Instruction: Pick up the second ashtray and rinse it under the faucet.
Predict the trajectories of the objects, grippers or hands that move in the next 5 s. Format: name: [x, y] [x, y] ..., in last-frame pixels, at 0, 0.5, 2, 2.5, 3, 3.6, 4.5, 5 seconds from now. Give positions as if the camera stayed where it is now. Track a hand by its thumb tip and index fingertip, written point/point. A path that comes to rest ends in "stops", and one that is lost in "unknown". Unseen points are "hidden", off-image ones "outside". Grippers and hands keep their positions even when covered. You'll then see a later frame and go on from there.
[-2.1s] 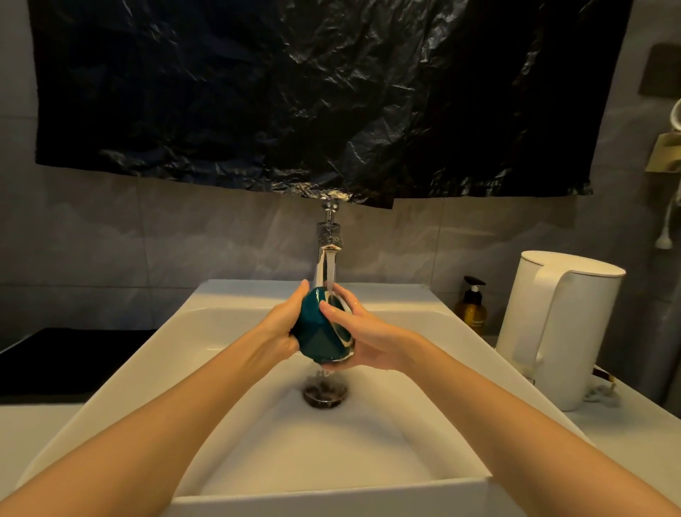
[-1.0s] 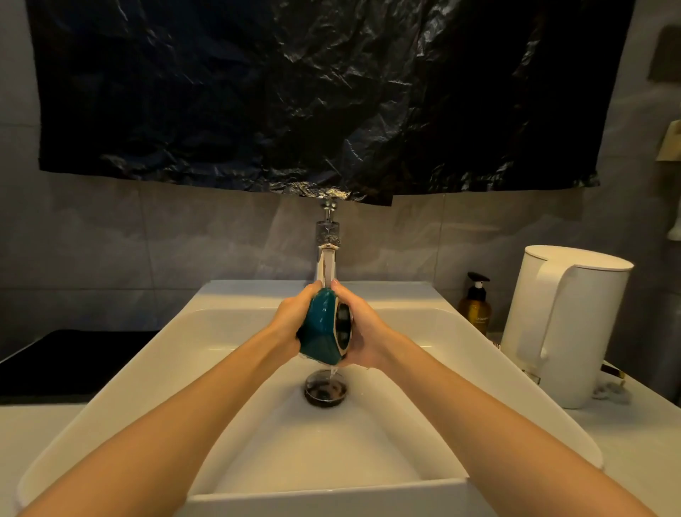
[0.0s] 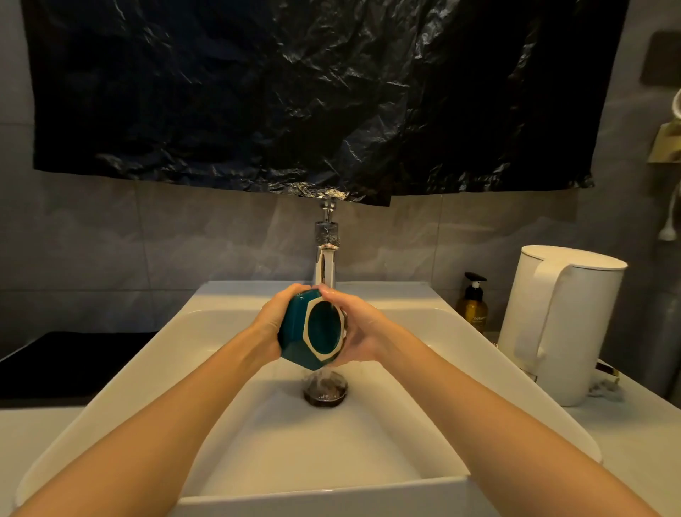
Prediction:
teal hexagonal ashtray: [313, 329] [309, 321] [313, 316] [307, 311] [329, 313] [333, 310] [302, 316] [307, 315]
left hand: [314, 286]/[320, 305] [310, 285]/[316, 302] [311, 287]/[313, 300] [302, 279]/[302, 298] [322, 283]/[331, 302] [309, 281]/[328, 290] [292, 271]/[306, 275] [292, 272]/[306, 279]
right hand: [313, 292]/[311, 310] [325, 293]/[309, 303] [329, 290]/[311, 300] [305, 293]/[304, 297] [344, 293]/[332, 297] [346, 293]/[344, 292] [310, 302]/[295, 306] [311, 290]/[296, 296]

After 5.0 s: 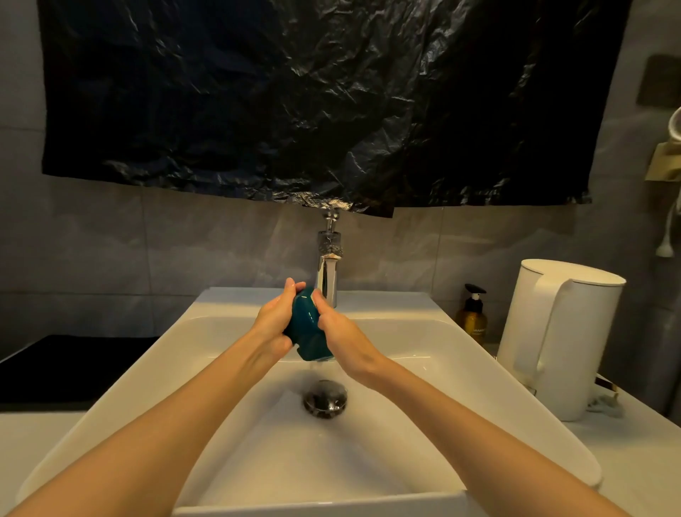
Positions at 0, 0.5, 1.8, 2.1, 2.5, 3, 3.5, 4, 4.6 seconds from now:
teal hexagonal ashtray: [309, 324] [318, 326] [327, 338] [342, 331] [370, 333] [360, 341] [301, 324] [49, 362] outside
left hand: [294, 281]/[308, 288] [304, 279]/[315, 290] [320, 285]/[330, 296] [322, 284]/[340, 297] [343, 308]/[345, 320] [349, 320]/[340, 341] [284, 327]/[280, 305] [34, 427]/[52, 346] outside
right hand: [313, 299]/[298, 305] [354, 289]/[346, 298] [353, 286]/[341, 306] [347, 290]/[331, 317] [367, 297]/[362, 324] [353, 302]/[351, 330] [290, 280]/[288, 298] [26, 423]/[76, 340] outside

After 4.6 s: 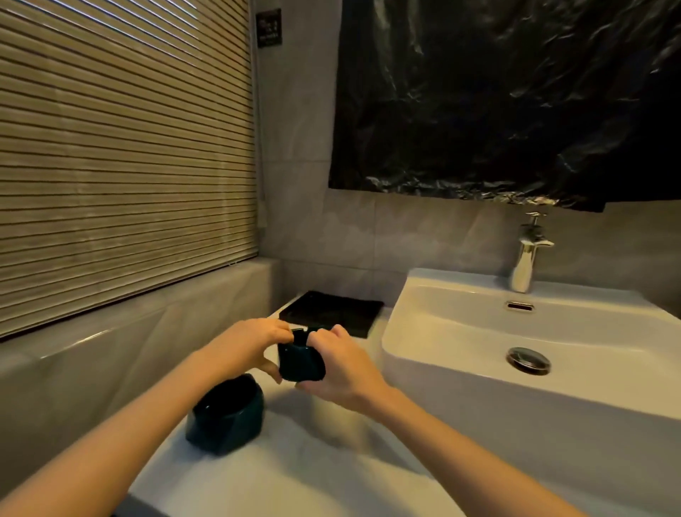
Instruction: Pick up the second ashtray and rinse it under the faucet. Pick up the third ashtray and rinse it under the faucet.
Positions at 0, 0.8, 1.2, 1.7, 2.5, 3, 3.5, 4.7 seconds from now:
teal hexagonal ashtray: [301, 356] [308, 375] [307, 376] [316, 370] stops
teal hexagonal ashtray: [226, 414] [226, 414] [226, 414] [225, 413] [303, 309] [487, 284] [575, 299] [632, 326]
left hand: [289, 375]/[298, 347] [289, 383]/[297, 370] [291, 375]/[303, 354] [209, 400]/[207, 387] [286, 305]/[285, 287] [475, 303]/[471, 244] [545, 331]/[575, 274] [624, 337]/[589, 293]
right hand: [294, 379]/[305, 349] [298, 401]/[305, 373] [302, 399]/[306, 373] [243, 387]/[266, 383] [331, 296]/[336, 312] [511, 290]/[502, 268] [580, 312]/[595, 272] outside

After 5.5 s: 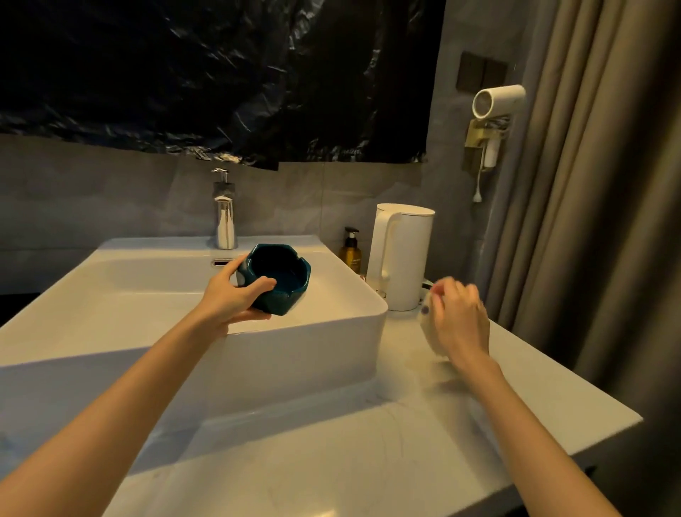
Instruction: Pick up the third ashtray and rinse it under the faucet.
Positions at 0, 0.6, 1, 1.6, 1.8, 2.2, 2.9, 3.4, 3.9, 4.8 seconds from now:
teal hexagonal ashtray: [275, 278] [208, 257] [190, 257] [191, 262] [192, 267] [187, 263] [186, 254] [190, 258] stops
yellow spotted cloth: [430, 323] [242, 205] [197, 241] [203, 252] [197, 252] [193, 253] [204, 292] [186, 256] [185, 265] [188, 272]
left hand: [276, 281]/[260, 256] [205, 258]/[185, 232] [196, 256]/[181, 238] [189, 267]/[184, 241] [194, 270]/[190, 242] [188, 266]/[179, 236] [183, 262]/[169, 232] [189, 263]/[178, 234] [188, 266]/[181, 240] [184, 267]/[173, 241]
right hand: [438, 290]/[439, 290] [269, 179]/[271, 177] [198, 261]/[192, 255] [217, 262]/[213, 261] [210, 261]/[193, 253] [206, 266]/[195, 253] [196, 268]/[189, 276] [197, 261]/[183, 243] [194, 268]/[175, 257] [199, 269]/[181, 280]

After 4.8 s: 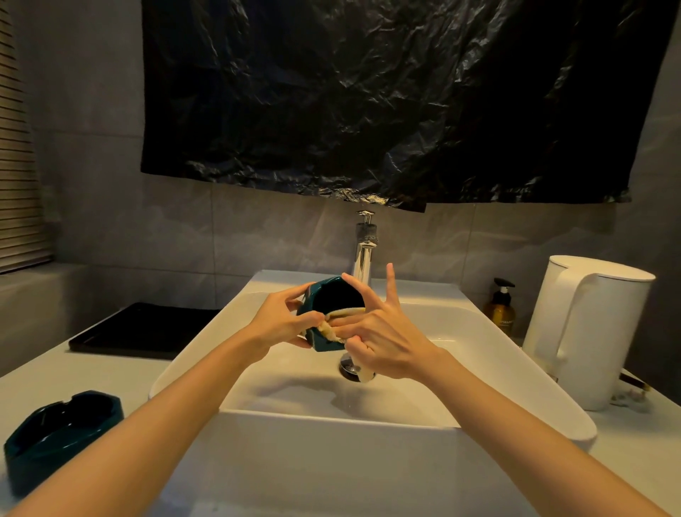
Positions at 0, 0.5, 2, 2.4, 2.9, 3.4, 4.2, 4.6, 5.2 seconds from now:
teal hexagonal ashtray: [331, 310] [332, 317] [330, 305] [329, 304] [333, 307] [319, 300] [333, 323] [335, 329] [339, 310]
yellow spotted cloth: [332, 329] [328, 335] [327, 326] [331, 324] [339, 327] [379, 311] [353, 329] [352, 324] [358, 338]
left hand: [324, 315]/[316, 285] [319, 316]/[323, 291] [320, 304]/[315, 276] [317, 303]/[312, 276] [321, 307]/[317, 278] [309, 299]/[297, 270] [327, 319]/[323, 285] [328, 322]/[329, 297] [340, 314]/[324, 281]
right hand: [340, 323]/[320, 331] [343, 341]/[318, 333] [346, 345]/[333, 324] [369, 341]/[352, 331] [365, 344]/[345, 324] [384, 291]/[373, 296] [355, 327]/[353, 326] [358, 312]/[361, 323] [362, 322]/[361, 328]

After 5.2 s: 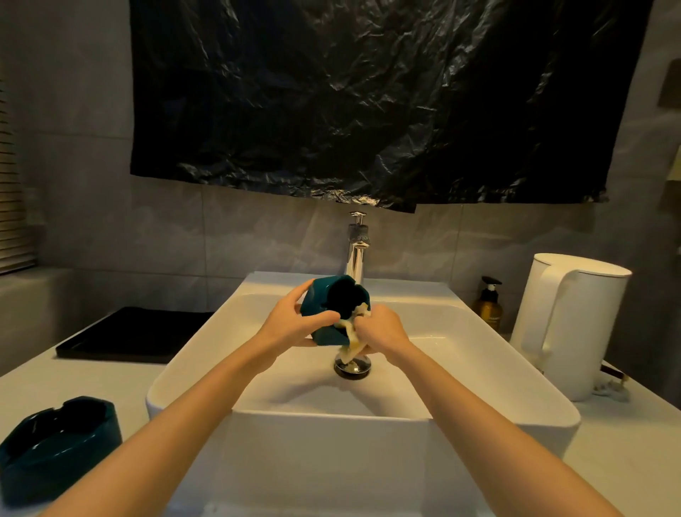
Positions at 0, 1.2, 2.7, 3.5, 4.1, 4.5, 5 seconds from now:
teal hexagonal ashtray: [334, 309] [334, 331] [332, 333] [334, 347] [330, 330] [327, 334] [332, 345]
yellow spotted cloth: [352, 337] [356, 342] [353, 336] [350, 344] stops
left hand: [335, 313]/[319, 281] [331, 329]/[329, 293] [329, 322]/[330, 292] [332, 331]/[334, 305] [328, 318]/[325, 290] [328, 320]/[327, 291] [329, 322]/[332, 301]
right hand: [356, 321]/[355, 327] [351, 330]/[350, 320] [350, 314]/[353, 330] [350, 336]/[335, 312] [346, 339]/[340, 320] [351, 328]/[343, 321] [346, 327]/[336, 312]

